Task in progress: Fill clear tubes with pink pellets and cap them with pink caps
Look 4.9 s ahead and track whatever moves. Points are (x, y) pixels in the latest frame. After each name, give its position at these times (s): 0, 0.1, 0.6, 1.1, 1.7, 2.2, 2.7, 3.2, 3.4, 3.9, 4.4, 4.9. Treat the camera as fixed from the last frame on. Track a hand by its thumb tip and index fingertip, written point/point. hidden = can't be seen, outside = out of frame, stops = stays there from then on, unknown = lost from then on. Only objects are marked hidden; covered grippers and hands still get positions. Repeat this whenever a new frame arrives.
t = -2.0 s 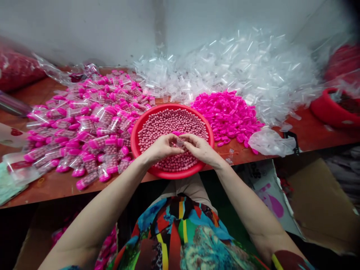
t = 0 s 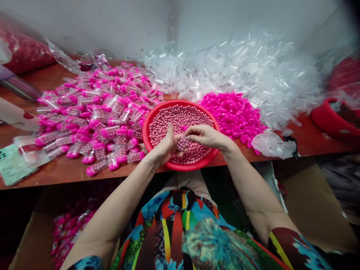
clear plastic tube: (182, 144) (181, 142) (174, 135) (177, 136) (179, 135) (178, 137) (179, 139) (180, 138) (182, 133) hidden hidden hidden
pink cap: (184, 128) (184, 128) (182, 127) (181, 127) (183, 128) (180, 131) (186, 137) (188, 135) (189, 134) hidden hidden hidden
clear plastic tube: hidden hidden hidden hidden hidden hidden hidden hidden hidden (177, 139) (188, 130) (190, 126)
left hand: (171, 122)/(192, 141) (172, 122)/(190, 138) (173, 125)/(176, 128) (182, 132)/(184, 132) (181, 133)/(185, 134) (182, 132)/(184, 137) (186, 136)/(187, 142) (193, 141)/(190, 146) (183, 128)/(185, 132) (174, 143)/(179, 141) (196, 135)/(192, 122) (198, 131)/(196, 127)
right hand: (188, 138)/(183, 139) (189, 136)/(186, 136) (185, 127)/(184, 126) (185, 128)/(179, 125) (188, 129)/(181, 126) (186, 132)/(178, 128) (201, 113)/(184, 113) (183, 116)/(171, 118) (186, 111)/(177, 111) (179, 142)/(175, 136) (189, 132)/(189, 129) (223, 131)/(217, 129)

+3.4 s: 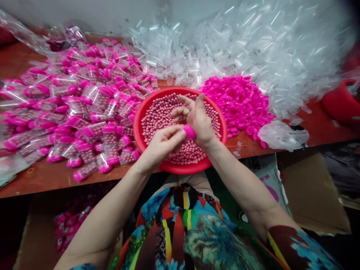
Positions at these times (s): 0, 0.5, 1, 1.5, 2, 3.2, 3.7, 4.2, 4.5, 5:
clear plastic tube: hidden (175, 137) (189, 127) (191, 121) (198, 127) (183, 141) (189, 139) (189, 142) stops
pink cap: hidden hidden hidden hidden hidden (230, 135) (234, 128) (198, 131) (195, 127) (188, 132)
left hand: (183, 128)/(185, 131) (172, 143)/(178, 141) (199, 133)/(194, 117) (199, 127)/(197, 121) (209, 134)/(206, 128) (188, 132)/(188, 134) (178, 125)/(194, 131) (188, 134)/(196, 135) (191, 136)/(196, 134) (193, 137)/(196, 137)
right hand: (185, 104)/(174, 102) (178, 141)/(173, 133) (189, 128)/(189, 126) (231, 128)/(223, 125) (232, 133)/(232, 136) (227, 137)/(229, 132) (235, 130)/(232, 122) (199, 135)/(195, 126) (202, 129)/(196, 122) (195, 134)/(188, 132)

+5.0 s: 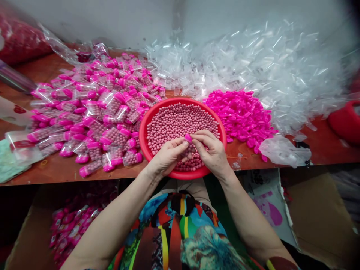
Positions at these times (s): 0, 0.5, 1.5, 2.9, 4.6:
clear plastic tube: (187, 149) (191, 154) (194, 154) hidden hidden
pink cap: (188, 139) (193, 145) (200, 149) hidden hidden
left hand: (193, 144)/(195, 143) (198, 150)/(197, 156) (205, 154)/(201, 161) (191, 136)/(191, 135) (171, 78)/(176, 68)
right hand: (195, 141)/(188, 138) (199, 149)/(196, 151) (209, 124)/(185, 117) (230, 137)/(226, 131) unknown

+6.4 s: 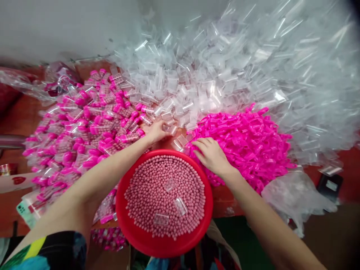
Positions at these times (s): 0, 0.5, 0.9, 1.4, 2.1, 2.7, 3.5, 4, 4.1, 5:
handful of empty clear tubes: hidden hidden hidden hidden hidden hidden (165, 133) (166, 125) (167, 125) (159, 177)
handful of empty clear tubes: hidden hidden hidden hidden hidden hidden (182, 138) (174, 134) (174, 135) (189, 199)
left hand: (173, 135)/(170, 128) (150, 126)/(152, 121) (129, 90)/(122, 84) (148, 86)/(145, 82) (142, 112)/(144, 108) (153, 134)/(155, 119) (163, 142)/(165, 125) (168, 135)/(168, 117) (168, 132)/(169, 118) (160, 187)/(168, 168)
right hand: (197, 152)/(191, 145) (167, 133)/(166, 132) (140, 111)/(137, 98) (156, 99)/(154, 87) (153, 114)/(149, 105) (169, 109)/(167, 107) (185, 149)/(182, 134) (172, 142)/(169, 125) (172, 139)/(170, 123) (186, 207)/(179, 202)

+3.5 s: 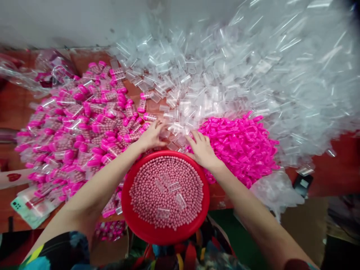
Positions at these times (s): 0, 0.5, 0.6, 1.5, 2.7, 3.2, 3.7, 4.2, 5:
handful of empty clear tubes: (167, 133) (168, 126) (170, 126) (164, 176) hidden hidden hidden hidden hidden
handful of empty clear tubes: (184, 140) (175, 135) (176, 136) (191, 197) hidden hidden hidden hidden hidden
clear plastic tube: hidden hidden hidden hidden hidden (174, 198) (174, 177) (185, 189) (176, 232)
pink cap: hidden hidden hidden hidden hidden hidden hidden (219, 175) (212, 213)
left hand: (165, 142)/(168, 126) (170, 136)/(170, 118) (170, 133)/(172, 119) (165, 185)/(173, 169) (169, 205)/(172, 201) (176, 209)/(175, 201) (173, 179)/(172, 177) (191, 199)/(190, 190) (175, 229)/(182, 227)
right hand: (186, 150)/(184, 136) (174, 142)/(172, 125) (174, 139)/(172, 124) (188, 203)/(182, 199) (184, 186)/(179, 175) (179, 197)/(176, 194) (215, 203)/(210, 197) (217, 180)/(216, 177) (212, 223)/(213, 204)

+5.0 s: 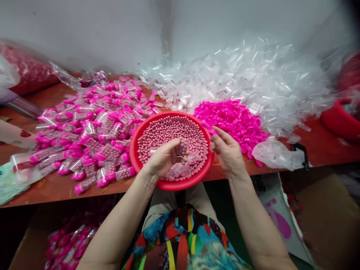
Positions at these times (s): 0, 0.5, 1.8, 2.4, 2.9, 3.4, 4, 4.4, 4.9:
clear plastic tube: (182, 149) (180, 154) (178, 153) (180, 158) (180, 155) (179, 153) hidden hidden hidden
pink cap: (213, 133) (178, 142) (176, 141) (183, 148) (183, 145) (181, 145) hidden hidden hidden
left hand: (181, 140)/(187, 144) (184, 148)/(184, 153) (183, 148)/(183, 153) (188, 155)/(189, 158) (182, 145)/(183, 151) (187, 150)/(187, 145) (141, 104)/(135, 100) (170, 154)/(170, 153) (175, 153)/(173, 143)
right hand: (214, 137)/(213, 130) (189, 146)/(185, 143) (186, 146)/(181, 144) (189, 141)/(181, 146) (175, 168)/(181, 139) (179, 155)/(179, 139) (176, 156)/(174, 144) (174, 161)/(174, 163) (178, 153)/(175, 144)

